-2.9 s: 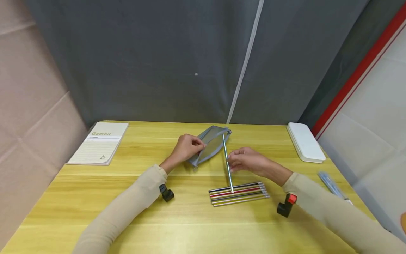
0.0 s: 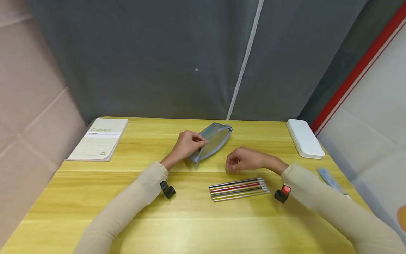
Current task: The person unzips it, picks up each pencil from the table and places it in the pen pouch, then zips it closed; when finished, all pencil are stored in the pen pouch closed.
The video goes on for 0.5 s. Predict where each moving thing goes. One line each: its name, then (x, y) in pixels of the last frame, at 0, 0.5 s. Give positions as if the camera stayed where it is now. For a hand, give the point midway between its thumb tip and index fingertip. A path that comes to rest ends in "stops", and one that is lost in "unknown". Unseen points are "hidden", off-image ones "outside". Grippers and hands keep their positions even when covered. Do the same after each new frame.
right hand: (229, 171) (238, 183)

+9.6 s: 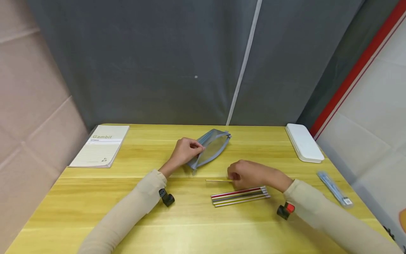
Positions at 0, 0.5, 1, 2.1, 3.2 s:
yellow pencil: (233, 181) (230, 175) (228, 166) (216, 157) (209, 150)
right hand: (235, 183) (232, 176) (230, 167) (217, 155) (207, 149)

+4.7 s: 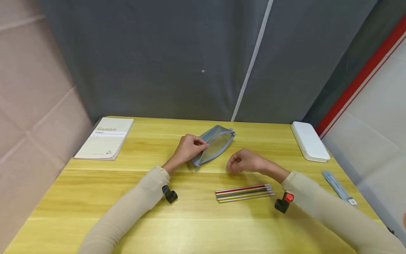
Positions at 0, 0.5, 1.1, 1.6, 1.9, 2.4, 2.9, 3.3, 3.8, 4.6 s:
red pencil: (242, 188) (242, 188) (243, 189) (242, 186) (241, 185) (240, 178) (236, 166) (232, 156) (230, 153) (215, 149)
right hand: (230, 171) (238, 186) (244, 190) (246, 188) (245, 187) (242, 181) (238, 169) (234, 157) (233, 152) (216, 146)

